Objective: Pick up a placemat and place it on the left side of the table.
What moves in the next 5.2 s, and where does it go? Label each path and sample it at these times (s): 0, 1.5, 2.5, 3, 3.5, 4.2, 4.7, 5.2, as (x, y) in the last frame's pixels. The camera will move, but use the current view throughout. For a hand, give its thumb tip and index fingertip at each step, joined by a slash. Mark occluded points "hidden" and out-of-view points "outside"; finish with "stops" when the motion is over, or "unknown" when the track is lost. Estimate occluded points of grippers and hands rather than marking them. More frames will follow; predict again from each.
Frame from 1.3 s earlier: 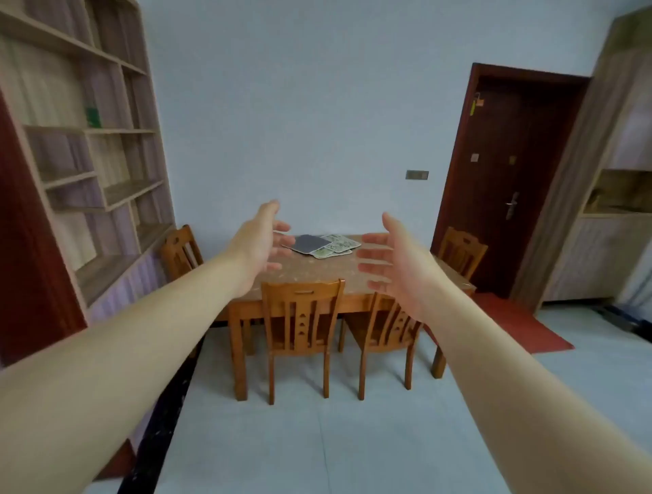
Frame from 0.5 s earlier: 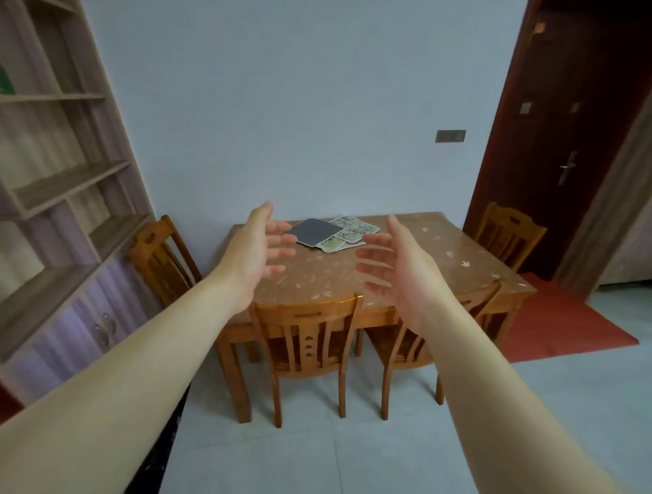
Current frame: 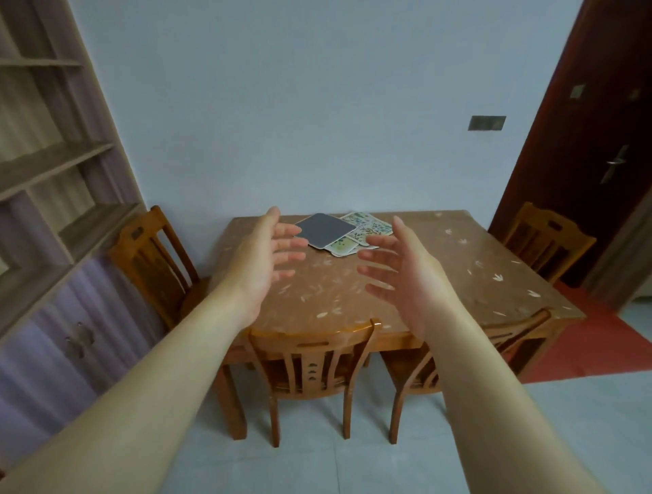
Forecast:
white rose placemat with gray back: (323, 229) (323, 229) (323, 229) (324, 228) (325, 239) (324, 243) (322, 269) (323, 270)
left hand: (271, 208)/(301, 229) (321, 166)/(330, 177) (341, 228)/(339, 229) (334, 242)/(335, 237) (328, 253)/(334, 248) (298, 243)/(296, 240) (289, 280)/(293, 284) (295, 285)/(295, 284)
right hand: (394, 221)/(366, 241) (375, 167)/(363, 176) (364, 218)/(356, 225) (371, 232)/(365, 236) (366, 226)/(360, 231) (352, 205)/(342, 210) (346, 214)/(338, 220) (357, 219)/(349, 225)

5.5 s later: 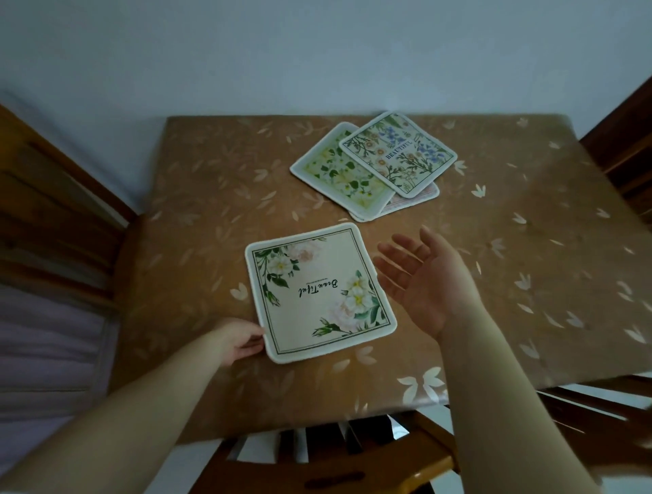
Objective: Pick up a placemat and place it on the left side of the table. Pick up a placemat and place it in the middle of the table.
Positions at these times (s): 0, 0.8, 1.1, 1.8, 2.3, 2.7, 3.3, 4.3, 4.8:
white rose placemat with gray back: (319, 290) (316, 315) (326, 318) (321, 314) (324, 313) (310, 321) (318, 323) stops
left hand: (264, 336)/(267, 330) (252, 324)/(245, 325) (262, 339)/(259, 335) (261, 295)/(265, 303) (248, 288)/(266, 309) (232, 304)/(254, 325) (240, 310)/(259, 332) (245, 304)/(262, 325) (288, 256)/(309, 272)
right hand: (417, 229)/(392, 240) (410, 259)/(384, 269) (425, 265)/(397, 274) (405, 286)/(387, 297) (403, 279)/(386, 296) (386, 288)/(375, 302) (401, 305)/(382, 318) (403, 294)/(383, 306) (400, 223)/(385, 231)

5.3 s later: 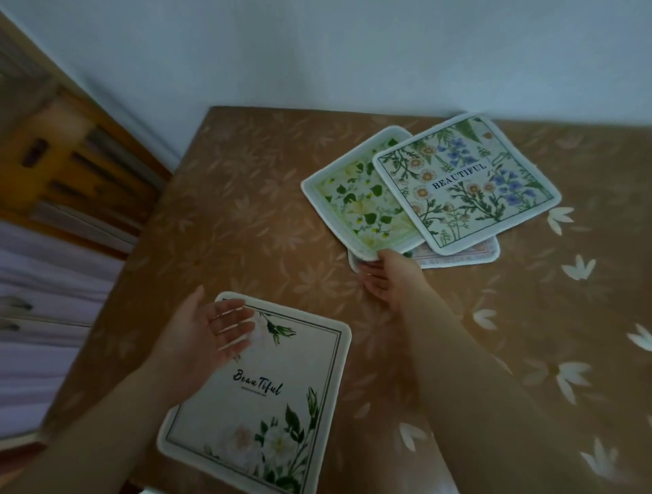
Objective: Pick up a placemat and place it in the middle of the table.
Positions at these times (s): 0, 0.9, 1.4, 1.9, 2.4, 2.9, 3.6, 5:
green and yellow floral placemat: (364, 197) (337, 315) (384, 420) (530, 457) (621, 492) (599, 481) (587, 477) (594, 487)
left hand: (202, 289)/(242, 306) (160, 381)/(207, 395) (185, 465)/(241, 479) outside outside outside (522, 485)/outside outside
right hand: (377, 258)/(364, 263) (355, 410)/(345, 433) outside outside outside outside outside outside

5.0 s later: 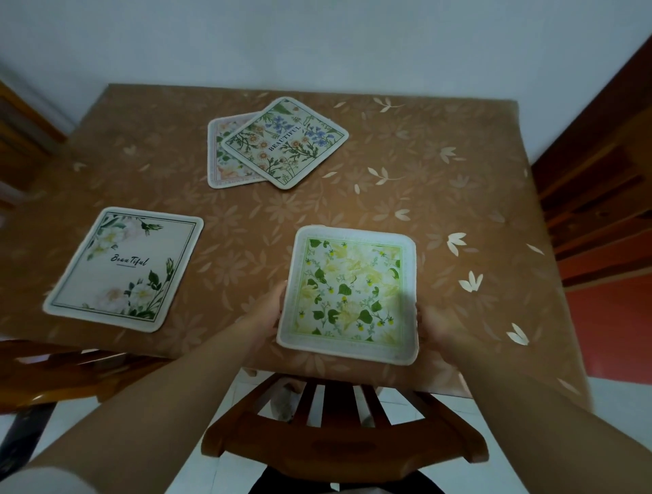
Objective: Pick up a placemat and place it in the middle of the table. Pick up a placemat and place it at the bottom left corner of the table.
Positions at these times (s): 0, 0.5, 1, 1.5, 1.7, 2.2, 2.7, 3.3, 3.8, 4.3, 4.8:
left hand: (287, 279)/(308, 295) (152, 274)/(192, 287) outside unknown
right hand: (417, 305)/(409, 320) (283, 257)/(273, 268) outside outside outside outside outside outside outside (27, 126)/(44, 128) (135, 128)/(148, 131)

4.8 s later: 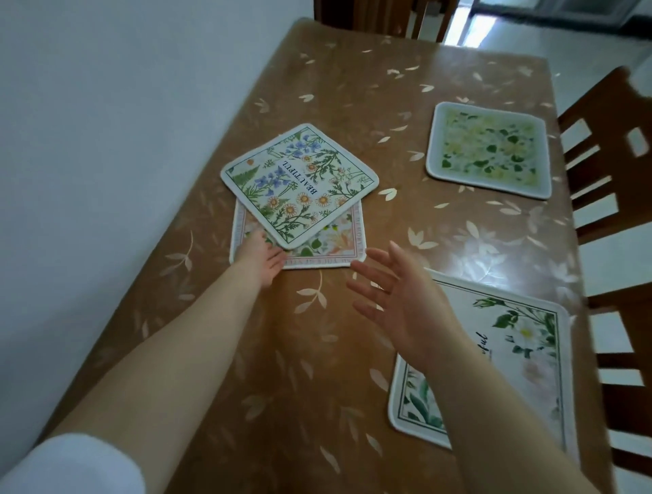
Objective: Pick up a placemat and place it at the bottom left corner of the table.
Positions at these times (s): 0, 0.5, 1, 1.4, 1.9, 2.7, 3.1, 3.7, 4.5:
blue and orange wildflower placemat: (300, 183) (297, 179) (297, 276) (254, 382) (258, 379) (243, 417) (246, 426) (246, 434) (242, 446)
left hand: (271, 225)/(277, 241) (287, 235)/(287, 238) (278, 366)/(272, 365) (123, 382)/(114, 383) (123, 432)/(167, 430) (105, 392)/(150, 400) (111, 402)/(155, 411) (127, 443)/(152, 450) (115, 436)/(146, 453)
right hand: (390, 246)/(367, 253) (385, 247)/(362, 254) (348, 289)/(324, 298) (296, 348)/(280, 362) (304, 294)/(290, 315) (337, 384)/(335, 425) (334, 419)/(332, 454) (341, 456)/(330, 483) (332, 478)/outside

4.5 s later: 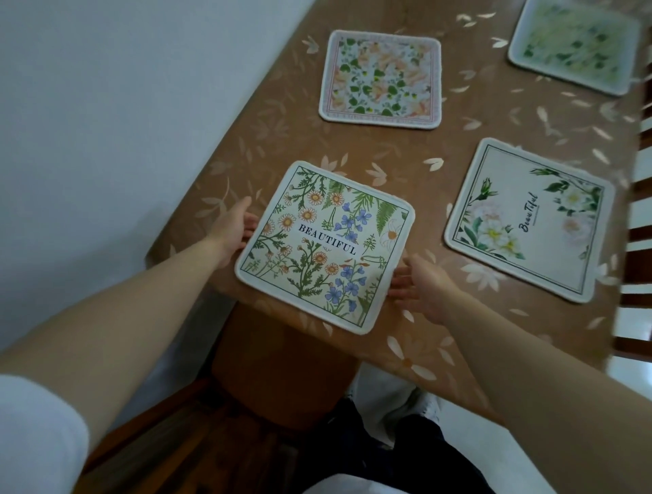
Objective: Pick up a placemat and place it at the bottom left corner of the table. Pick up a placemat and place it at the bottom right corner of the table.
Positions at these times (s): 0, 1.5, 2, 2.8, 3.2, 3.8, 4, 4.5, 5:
blue and orange wildflower placemat: (326, 243) (389, 211) stops
pink floral placemat: (382, 78) (382, 78) (382, 78) (382, 78) (382, 78) (382, 78) (382, 78) (384, 80) (446, 37)
left hand: (250, 197)/(264, 223) outside outside outside outside outside/(548, 6) (471, 61)/(474, 58) (436, 101)/(425, 113) (516, 26)/(510, 29)
right hand: (403, 258)/(391, 279) outside outside outside outside outside outside outside outside

